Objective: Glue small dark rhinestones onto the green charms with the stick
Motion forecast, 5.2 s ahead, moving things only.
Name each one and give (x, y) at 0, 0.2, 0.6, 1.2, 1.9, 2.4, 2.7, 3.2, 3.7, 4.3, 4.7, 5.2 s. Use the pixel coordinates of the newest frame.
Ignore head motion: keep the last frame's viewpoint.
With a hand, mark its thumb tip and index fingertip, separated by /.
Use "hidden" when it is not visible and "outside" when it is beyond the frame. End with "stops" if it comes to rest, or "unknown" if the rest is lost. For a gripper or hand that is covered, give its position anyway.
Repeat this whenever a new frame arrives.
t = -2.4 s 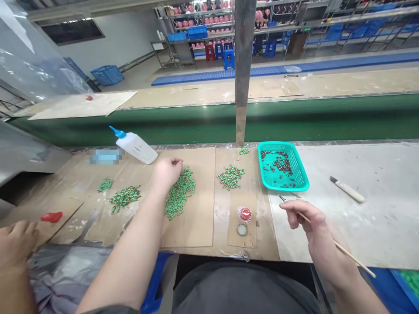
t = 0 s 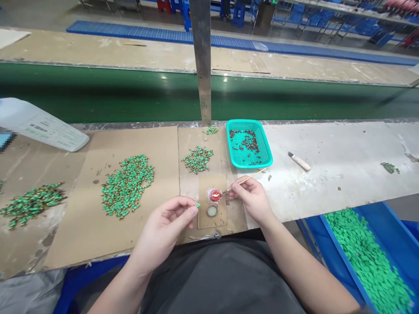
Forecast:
thin wooden glue stick: (244, 181) (242, 182) (243, 185) (251, 198) (257, 205) (257, 202) (257, 201) (257, 203) (257, 203) (263, 207) (260, 181) (243, 180)
small green charm: (198, 205) (197, 205) (197, 206) (199, 224) (199, 229) (197, 234) (198, 234) (198, 233) (197, 235) (199, 233) (193, 221) (189, 217)
left hand: (202, 211)/(196, 210) (202, 210)/(195, 210) (204, 205)/(195, 216) (204, 222)/(197, 232) (201, 226)/(198, 236) (198, 230)/(197, 241) (200, 229)/(199, 238) (199, 229)/(198, 239) (200, 231)/(200, 240) (201, 228)/(198, 239) (197, 218)/(194, 227) (196, 214)/(190, 223)
right hand: (231, 183)/(233, 188) (229, 184)/(232, 189) (231, 184)/(234, 190) (226, 207)/(230, 211) (219, 224)/(222, 222) (221, 221)/(225, 220) (222, 221)/(226, 219) (222, 222)/(226, 221) (224, 220)/(229, 220) (216, 230)/(224, 228) (236, 184)/(241, 193) (226, 181)/(233, 189)

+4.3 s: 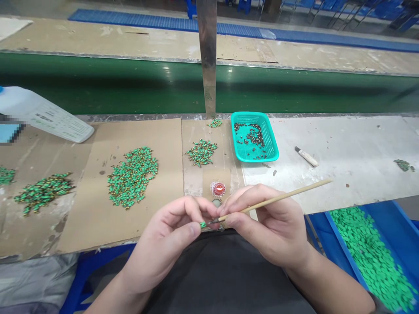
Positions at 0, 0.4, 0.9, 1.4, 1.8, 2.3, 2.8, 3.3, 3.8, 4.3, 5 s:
thin wooden glue stick: (270, 201) (266, 175) (247, 174) (265, 179) (261, 192) (260, 195) (262, 193) (307, 157) (244, 136) (255, 136) (268, 225)
small green charm: (203, 225) (196, 213) (192, 209) (195, 209) (202, 218) (203, 218) (201, 218) (188, 207) (186, 206) (189, 205) (207, 220)
left hand: (204, 221)/(202, 231) (200, 211)/(197, 220) (200, 207)/(194, 215) (203, 207)/(196, 216) (207, 215)/(201, 224) (207, 215)/(202, 223) (206, 214)/(201, 223) (192, 202)/(188, 215) (190, 199)/(184, 212) (190, 201)/(186, 212) (212, 216)/(206, 229)
right hand: (221, 223)/(228, 222) (241, 178)/(246, 186) (229, 175)/(236, 183) (238, 180)/(243, 188) (227, 203)/(233, 210) (223, 208)/(228, 217) (225, 205)/(231, 213) (279, 136)/(265, 146) (235, 137)/(236, 132) (237, 136)/(238, 136) (220, 214)/(221, 217)

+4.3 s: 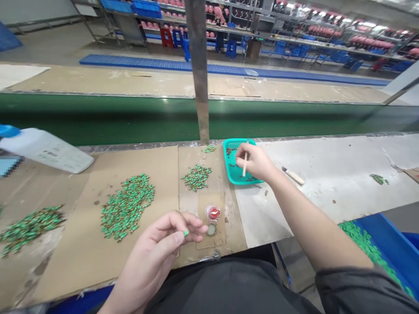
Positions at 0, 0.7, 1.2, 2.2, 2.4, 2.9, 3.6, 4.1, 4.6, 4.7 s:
thin wooden glue stick: (245, 160) (257, 246) (249, 249) (254, 242) (254, 252) (253, 258) (256, 252) (253, 253) (251, 250) (251, 249)
small green charm: (186, 232) (204, 246) (207, 244) (210, 238) (210, 242) (212, 245) (211, 239) (212, 241) (212, 235) (213, 236)
small dark rhinestone: hidden (219, 235) (210, 242) (213, 236) (215, 242) (215, 245) (216, 237) (215, 240) hidden hidden
left hand: (187, 228)/(183, 240) (208, 241)/(203, 255) (209, 242)/(206, 257) (212, 233)/(210, 250) (204, 243)/(209, 251) (199, 250)/(210, 256) (200, 242)/(211, 244) (201, 246)/(211, 248) (200, 239)/(211, 242) (199, 239)/(211, 242)
right hand: (230, 160)/(230, 160) (215, 239)/(216, 241) (210, 245)/(208, 253) (213, 238)/(213, 238) (212, 247)/(213, 249) (214, 247)/(213, 251) (215, 245)/(216, 241) (214, 242)/(215, 248) stops

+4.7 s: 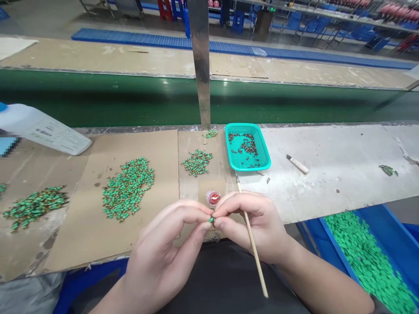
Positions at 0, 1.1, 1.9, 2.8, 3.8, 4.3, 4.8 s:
thin wooden glue stick: (251, 235) (247, 234) (279, 205) (272, 198) (241, 183) (241, 185) (251, 201)
small green charm: hidden hidden hidden hidden (192, 205) (194, 205) (204, 223)
left hand: (197, 222)/(209, 226) (200, 219)/(212, 226) (161, 161)/(156, 155) (147, 164)/(144, 163) (192, 206)/(188, 210) (199, 205)/(195, 210) (207, 218)/(201, 230)
right hand: (210, 223)/(212, 230) (212, 220)/(213, 228) (267, 183)/(242, 191) (253, 182)/(239, 192) (225, 189)/(231, 191) (227, 191)/(233, 191) (226, 216)/(232, 210)

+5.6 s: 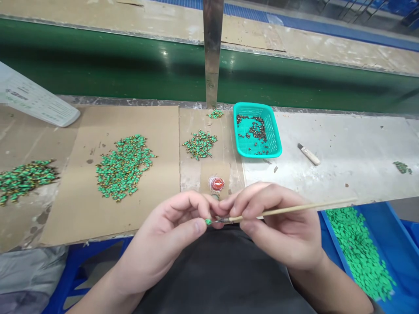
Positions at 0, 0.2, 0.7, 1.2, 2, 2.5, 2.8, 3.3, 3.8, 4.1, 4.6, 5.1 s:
thin wooden glue stick: (283, 210) (297, 223) (298, 225) (285, 210) (326, 176) (251, 135) (244, 134) (279, 148) (270, 195) (266, 171) (278, 148) (250, 170)
small green charm: (208, 222) (209, 229) (209, 244) (208, 231) (192, 199) (184, 191) (185, 192) (193, 195) (200, 200) (180, 191) (172, 191) (181, 190)
left hand: (212, 218)/(209, 225) (213, 225)/(210, 231) (211, 236)/(208, 244) (212, 228)/(209, 235) (196, 195)/(194, 204) (182, 188)/(180, 196) (181, 189)/(179, 196) (193, 194)/(191, 202) (202, 199)/(197, 210) (185, 190)/(181, 196) (174, 189)/(170, 197) (181, 187)/(175, 197)
right hand: (235, 224)/(243, 227) (239, 237)/(246, 245) (243, 246)/(262, 250) (243, 233)/(257, 223) (286, 159)/(277, 160) (237, 135)/(239, 133) (231, 136)/(233, 131) (247, 144)/(251, 147) (230, 192)/(235, 192) (244, 163)/(243, 168) (258, 136)/(252, 143) (235, 165)/(241, 172)

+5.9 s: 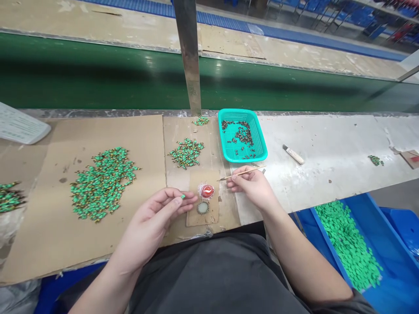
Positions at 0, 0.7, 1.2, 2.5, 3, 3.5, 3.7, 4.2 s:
thin wooden glue stick: (241, 174) (253, 209) (253, 211) (261, 216) (264, 214) (263, 214) (263, 213) (265, 217)
small green charm: (183, 196) (187, 235) (188, 236) stops
left hand: (192, 195)/(185, 202) (195, 229)/(185, 244) (193, 230)/(184, 244) (195, 229)/(187, 244) (192, 231)/(187, 245) (192, 232)/(187, 244) (192, 231)/(188, 243) (198, 230)/(190, 243)
right hand: (227, 175)/(235, 176) (227, 220)/(237, 224) (223, 223)/(236, 227) (223, 229)/(241, 228) (230, 227)/(245, 226) (228, 229)/(243, 227) (228, 229)/(243, 227) (223, 234)/(239, 231)

